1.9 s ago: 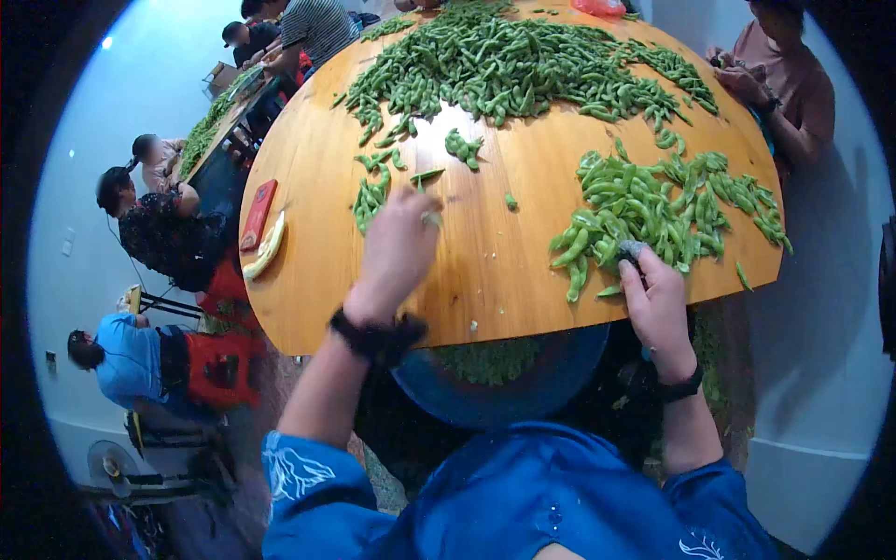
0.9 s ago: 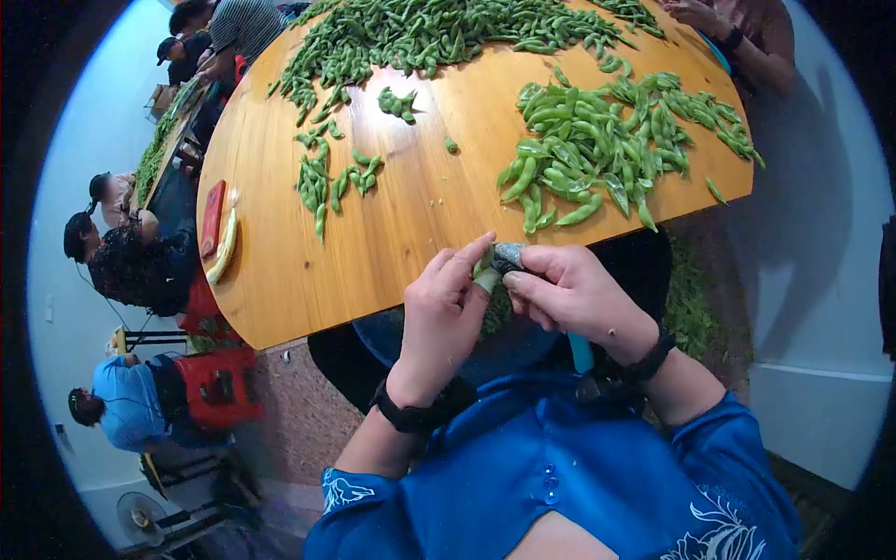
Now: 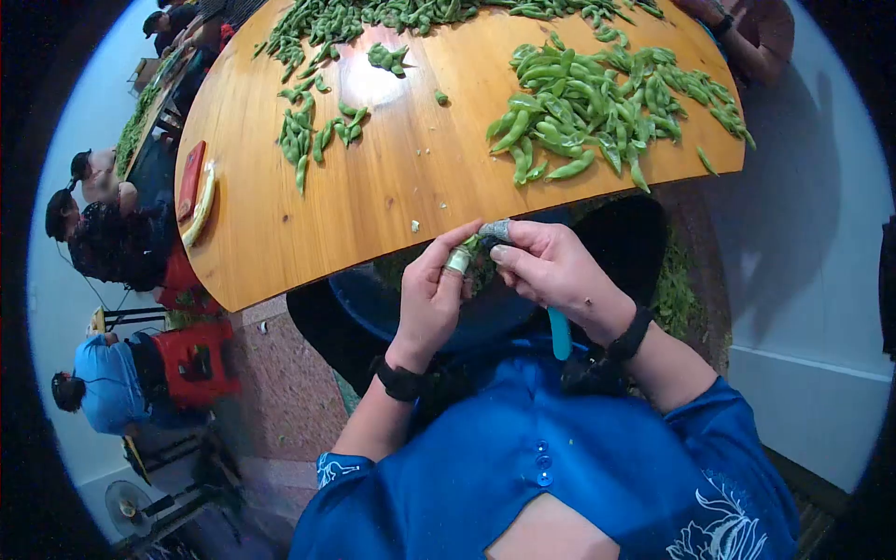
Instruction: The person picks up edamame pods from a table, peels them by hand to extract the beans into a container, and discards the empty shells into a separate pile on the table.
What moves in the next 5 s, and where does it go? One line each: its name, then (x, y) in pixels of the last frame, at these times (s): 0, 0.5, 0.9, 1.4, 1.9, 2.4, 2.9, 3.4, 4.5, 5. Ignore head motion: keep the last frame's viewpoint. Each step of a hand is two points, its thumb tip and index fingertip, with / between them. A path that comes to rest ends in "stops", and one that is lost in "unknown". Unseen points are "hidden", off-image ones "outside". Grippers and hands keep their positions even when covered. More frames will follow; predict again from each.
small knife with teal handle: (552, 311) (526, 293) (502, 287) (537, 296) (606, 202) (561, 224) (535, 290) (530, 296) (588, 198) (545, 230)
green edamame pod: (473, 248) (464, 260) (449, 265) (469, 222) hidden hidden hidden hidden hidden hidden
green edamame pod: (358, 116) (358, 116) (358, 116) (358, 116) (359, 119) (433, 164) (467, 230) (456, 229) hidden hidden
green edamame pod: (340, 129) (340, 129) (340, 129) (340, 129) (340, 129) (340, 129) (340, 129) (340, 129) hidden (366, 159)
left hand: (462, 256)/(474, 228) (445, 260)/(470, 236) (435, 262)/(457, 240) (437, 280)/(448, 255) (355, 119)/(349, 114) (415, 170)/(430, 132) (450, 244)/(445, 192) (448, 240)/(455, 203) (321, 135)/(318, 135) (366, 164)/(360, 156)
right hand: (496, 252)/(476, 253) (486, 265)/(467, 250) (468, 277)/(455, 260) (490, 232)/(478, 208) (580, 126)/(574, 117) (514, 164)/(495, 154) (476, 230)/(460, 233) (471, 232)/(453, 237) (557, 144)/(553, 139) (493, 170)/(473, 157)

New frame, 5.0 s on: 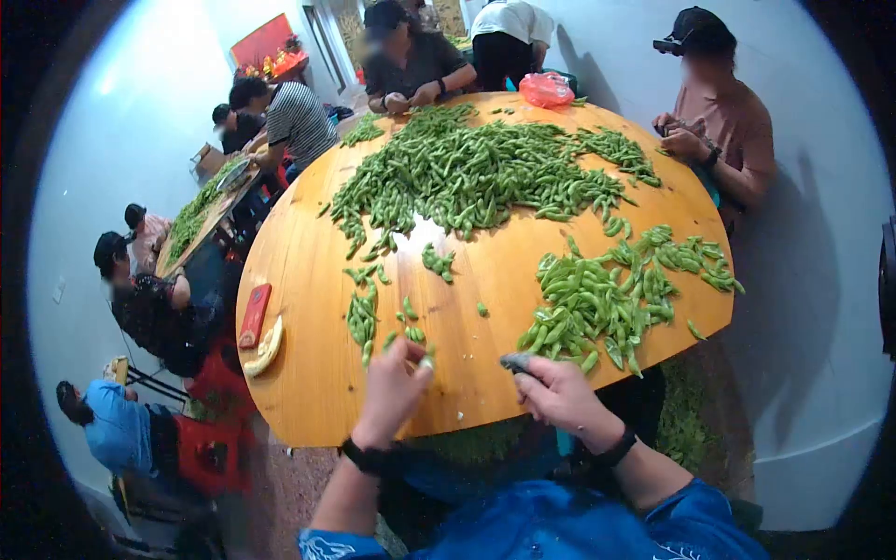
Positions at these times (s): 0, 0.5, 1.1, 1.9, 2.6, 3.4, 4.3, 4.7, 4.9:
small knife with teal handle: (556, 423) (551, 461) (552, 472) (529, 465) (538, 451) (546, 437) (525, 438) (516, 448) (553, 395)
green edamame pod: (424, 358) (490, 416) (493, 424) (475, 409) (468, 414) (499, 424) (484, 441) (485, 451) (514, 393)
left hand: (424, 363)/(420, 356) (489, 423)/(485, 395) (482, 428)/(491, 408) (470, 411)/(477, 393) (469, 414)/(479, 408) (493, 429)/(503, 422) (485, 445)/(488, 434) (476, 449)/(481, 434) (465, 459)/(477, 446)
right hand: (520, 382)/(506, 370) (504, 419)/(490, 418) (509, 429)/(500, 435) (494, 423)/(484, 421) (491, 418)/(494, 414) (510, 429)/(508, 429) (502, 444)/(516, 441) (496, 454)/(509, 447) (531, 395)/(539, 393)

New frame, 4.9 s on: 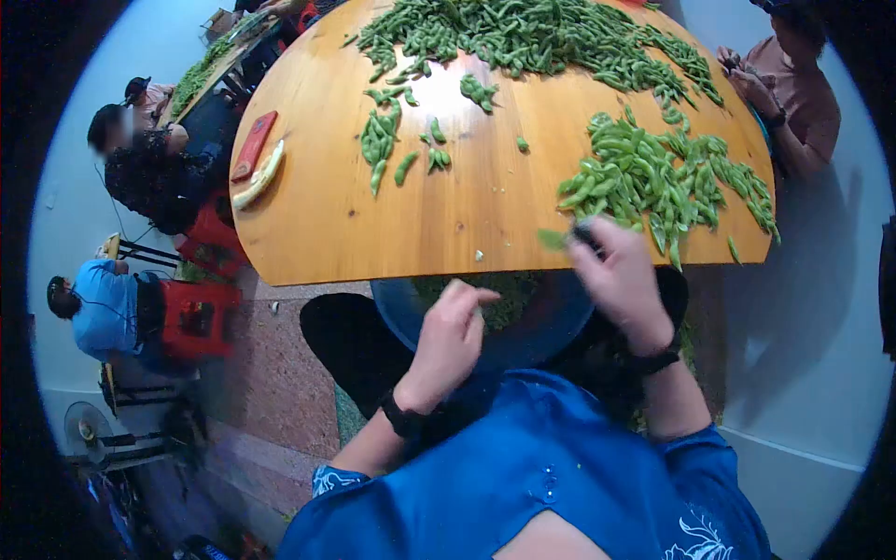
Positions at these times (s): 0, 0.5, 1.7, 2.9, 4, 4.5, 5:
small knife with teal handle: (599, 252) (627, 279) (569, 345) (549, 311) (619, 276) (600, 294) (569, 332)
green edamame pod: (405, 168) (409, 160) (512, 271) (503, 276) hidden hidden hidden
green edamame pod: (377, 175) (377, 175) (377, 175) (377, 175) (377, 175) (386, 176) (506, 262)
left hand: (476, 312)/(494, 298) (406, 174)/(401, 160) (501, 280)/(508, 252) (489, 276)/(516, 268) (478, 309)/(482, 296) (382, 186)/(375, 180) (496, 284)/(509, 231)
right hand: (575, 244)/(583, 246) (607, 224)/(598, 200) (527, 284)/(507, 270) (523, 299)/(506, 275) (605, 210)/(599, 191) (578, 233)/(568, 211) (521, 279)/(507, 284)

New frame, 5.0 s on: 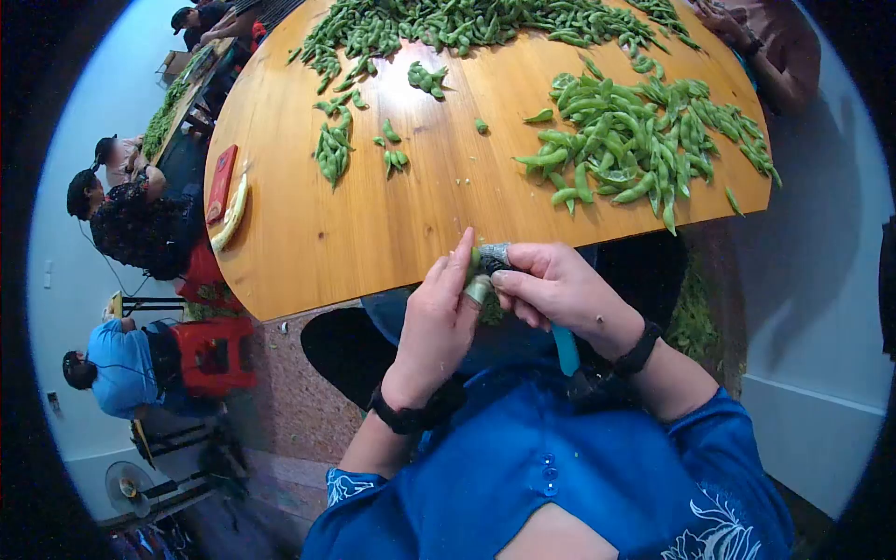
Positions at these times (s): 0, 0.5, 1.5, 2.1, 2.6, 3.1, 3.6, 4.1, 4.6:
small knife with teal handle: (556, 328) (553, 351) (549, 328) (564, 351) (570, 351) (565, 353) (562, 351) (558, 357) (640, 240)
green edamame pod: (476, 263) (482, 281) (470, 291) (481, 288) (493, 292) (491, 293) (487, 291) (485, 298) hidden
left hand: (471, 286)/(473, 229) (482, 301)/(486, 262) (471, 290)/(481, 284) (478, 307)/(480, 256) (490, 309)/(493, 263) (488, 304)/(488, 261) (494, 296)/(498, 269) (481, 306)/(499, 303) (356, 180)/(352, 177)
right hand: (495, 279)/(481, 286) (504, 294)/(492, 301) (514, 306)/(498, 294) (505, 304)/(500, 314) (512, 306)/(510, 318) (508, 305)/(498, 306) (508, 304)/(491, 290) (506, 307)/(490, 299) (622, 170)/(611, 150)

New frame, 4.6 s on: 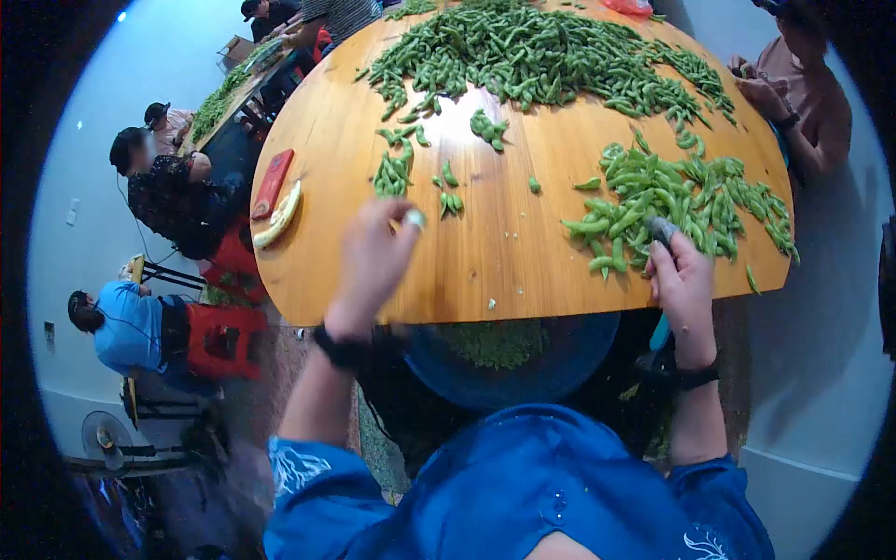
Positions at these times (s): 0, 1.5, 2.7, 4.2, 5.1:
small knife with teal handle: (662, 311) (595, 399) (595, 412) (582, 386) (583, 411)
green edamame pod: hidden (545, 325) (523, 331) (536, 340) (522, 345)
left hand: (416, 217)/(411, 212) (542, 344)/(546, 313) (525, 348)/(525, 312) (523, 345)/(526, 336) (522, 358)/(524, 325)
right hand: (655, 246)/(648, 226) (562, 338)/(544, 328) (555, 357)/(542, 358) (555, 348)/(551, 341) (537, 360)/(537, 373)

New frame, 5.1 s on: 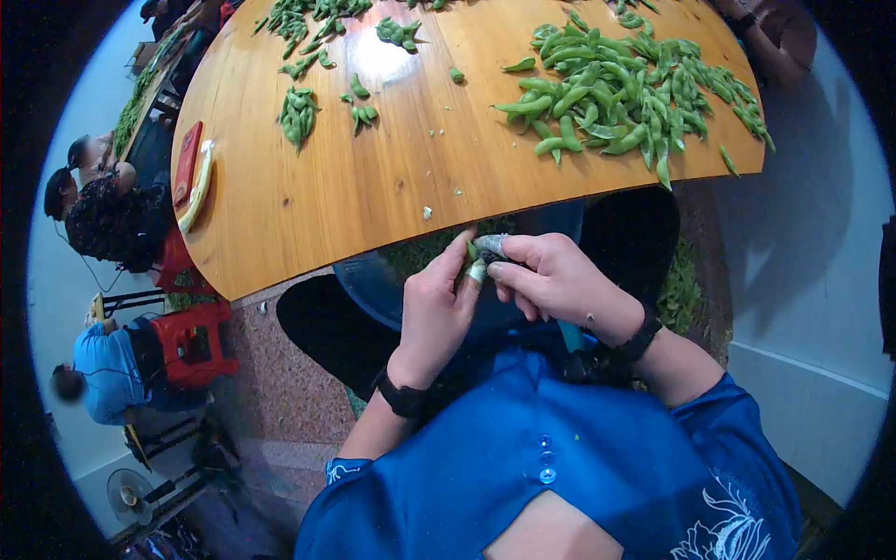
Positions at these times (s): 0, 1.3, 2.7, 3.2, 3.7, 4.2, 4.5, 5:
small knife with teal handle: (563, 322) (562, 321) (556, 315) (540, 299) (553, 310) (553, 307) (533, 275) (666, 194)
green edamame pod: (473, 255) (476, 248) (471, 251) (471, 266) (470, 273) (474, 252) (474, 260) hidden
left hand: (477, 270)/(471, 231) (483, 275)/(471, 233) (467, 262)/(475, 245) (469, 261)/(464, 245) (462, 262)/(468, 244) (463, 263)/(480, 270) (467, 276)/(482, 272) (417, 218)/(415, 208)
right hand: (494, 269)/(497, 285) (497, 271)/(500, 288) (495, 270)/(492, 277) (494, 271)/(496, 267) (490, 268)/(498, 284) (499, 262)/(492, 270) (502, 271)/(487, 258) (642, 119)/(633, 108)

